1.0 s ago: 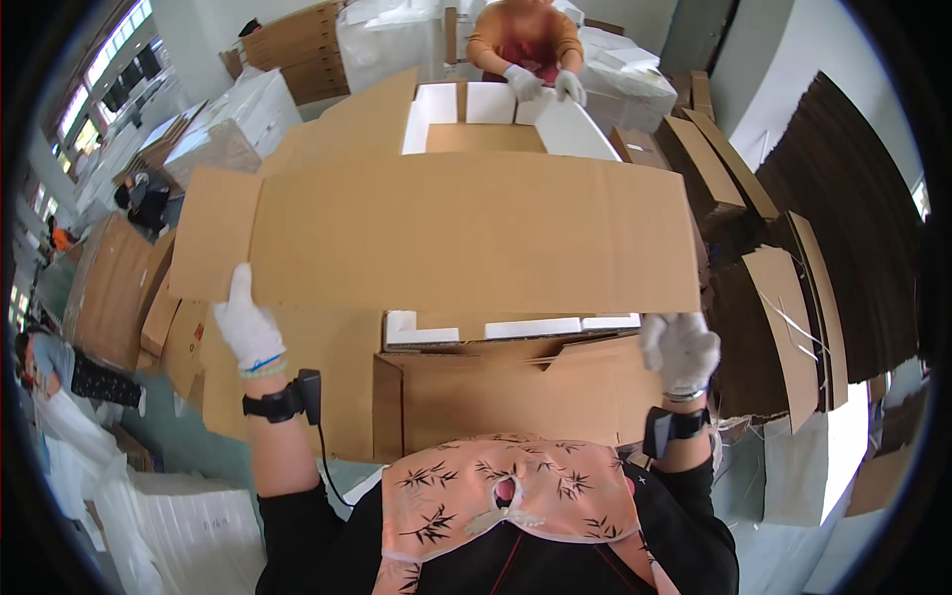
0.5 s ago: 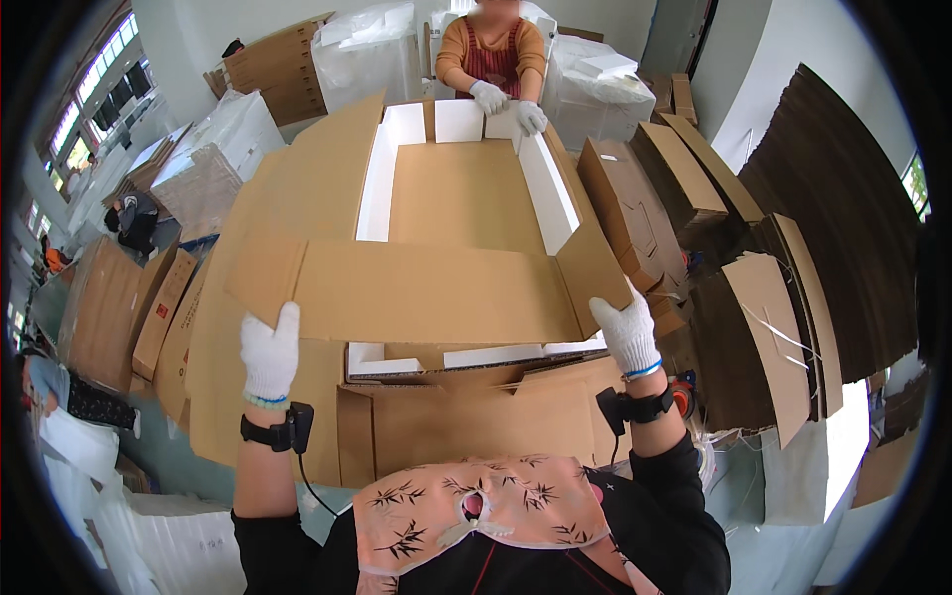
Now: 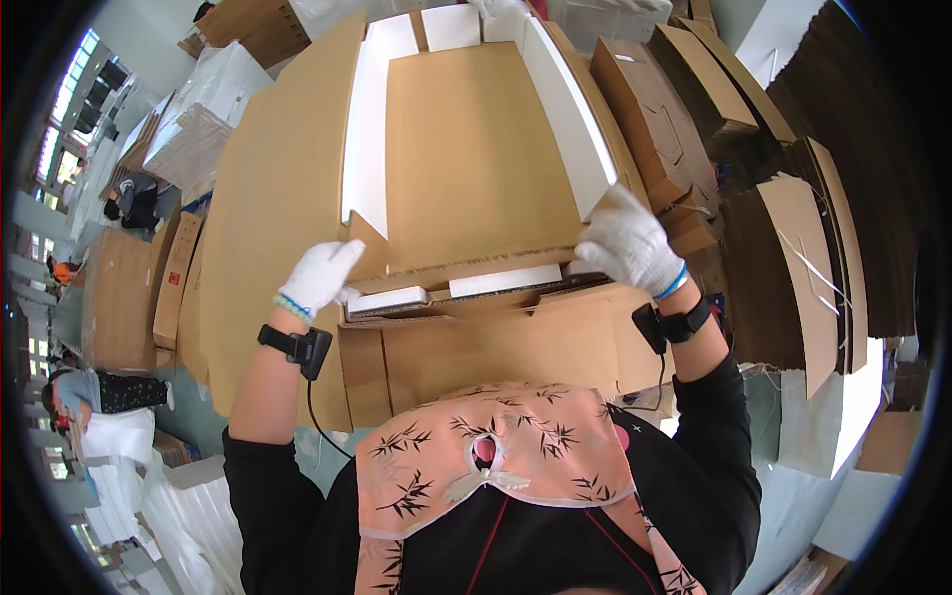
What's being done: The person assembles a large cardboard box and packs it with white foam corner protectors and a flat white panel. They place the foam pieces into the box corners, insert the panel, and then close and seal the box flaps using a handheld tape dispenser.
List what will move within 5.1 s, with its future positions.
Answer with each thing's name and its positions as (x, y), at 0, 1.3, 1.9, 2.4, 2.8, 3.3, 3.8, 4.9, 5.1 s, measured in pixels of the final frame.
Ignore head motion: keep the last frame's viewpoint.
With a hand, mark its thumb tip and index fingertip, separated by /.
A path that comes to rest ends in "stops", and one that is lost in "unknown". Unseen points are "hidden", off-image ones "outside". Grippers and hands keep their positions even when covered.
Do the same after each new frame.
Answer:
folded cardboard insert strip: (469, 268) (444, 277) (444, 277) (444, 277) (444, 277) (444, 277) (444, 277) hidden hidden
flat white foam panel: hidden outside outside (197, 504) (497, 92) (456, 142) (460, 143) hidden hidden
foam-lined cardboard box: (469, 178) (469, 178) (469, 178) (469, 178) (469, 178) (469, 178) (407, 166) (483, 198) (424, 190)
left hand: (360, 244)/(353, 271) outside outside (305, 543)/(277, 531) (482, 352)/(490, 319) (432, 309)/(423, 291) (323, 367)/(310, 346) (383, 419)/(392, 389) (328, 383)/(315, 374)
right hand: (586, 251)/(589, 240) (399, 373)/(385, 350) (378, 472)/(372, 455) (403, 416)/(386, 368) (610, 216)/(608, 179) (544, 239)/(514, 198) (467, 278)/(448, 273) (630, 257)/(635, 226) (659, 347)/(667, 322)

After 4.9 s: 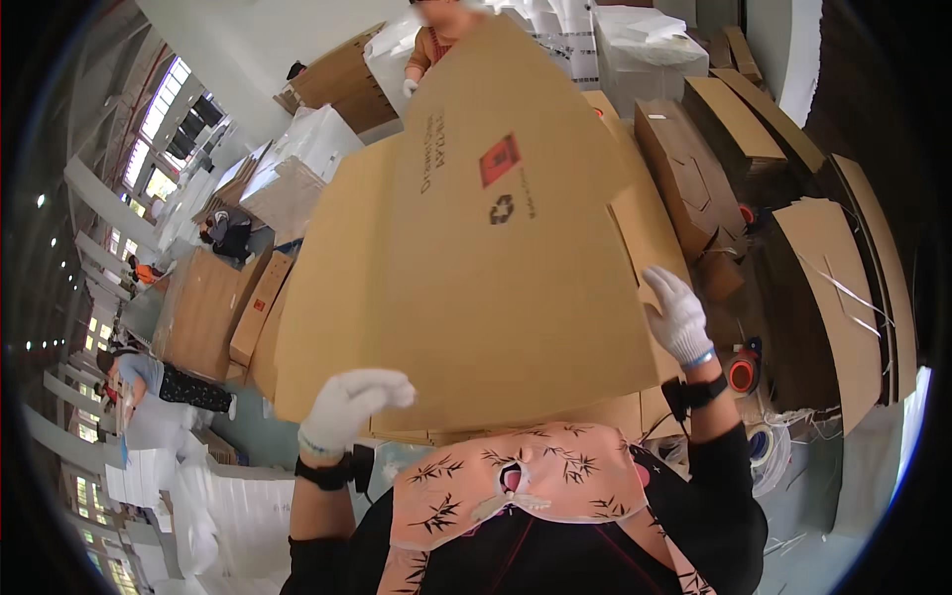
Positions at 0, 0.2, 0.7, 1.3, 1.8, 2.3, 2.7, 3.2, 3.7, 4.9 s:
foam-lined cardboard box: (498, 245) (489, 243) (266, 324) stops
large flat cardboard box blank: (330, 275) (330, 275) (330, 275) (330, 275) (330, 275) (330, 275) (353, 325) (329, 322) (385, 296) (490, 313)
left hand: (387, 406)/(402, 387) (371, 401)/(363, 393) (388, 493)/(389, 495) (371, 504)/(374, 506) (369, 465)/(370, 461) (379, 469)/(382, 470) (340, 435)/(338, 431) (277, 392)/(272, 384) (351, 406)/(336, 380) (422, 322)/(389, 335)
right hand: (649, 305)/(650, 272) (692, 405)/(701, 377) (524, 417)/(517, 398) (434, 438)/(419, 415) (442, 427)/(428, 391) (433, 434)/(420, 404) (404, 366)/(409, 365) (413, 368)/(423, 361) (495, 361)/(519, 360) (658, 343)/(682, 342)

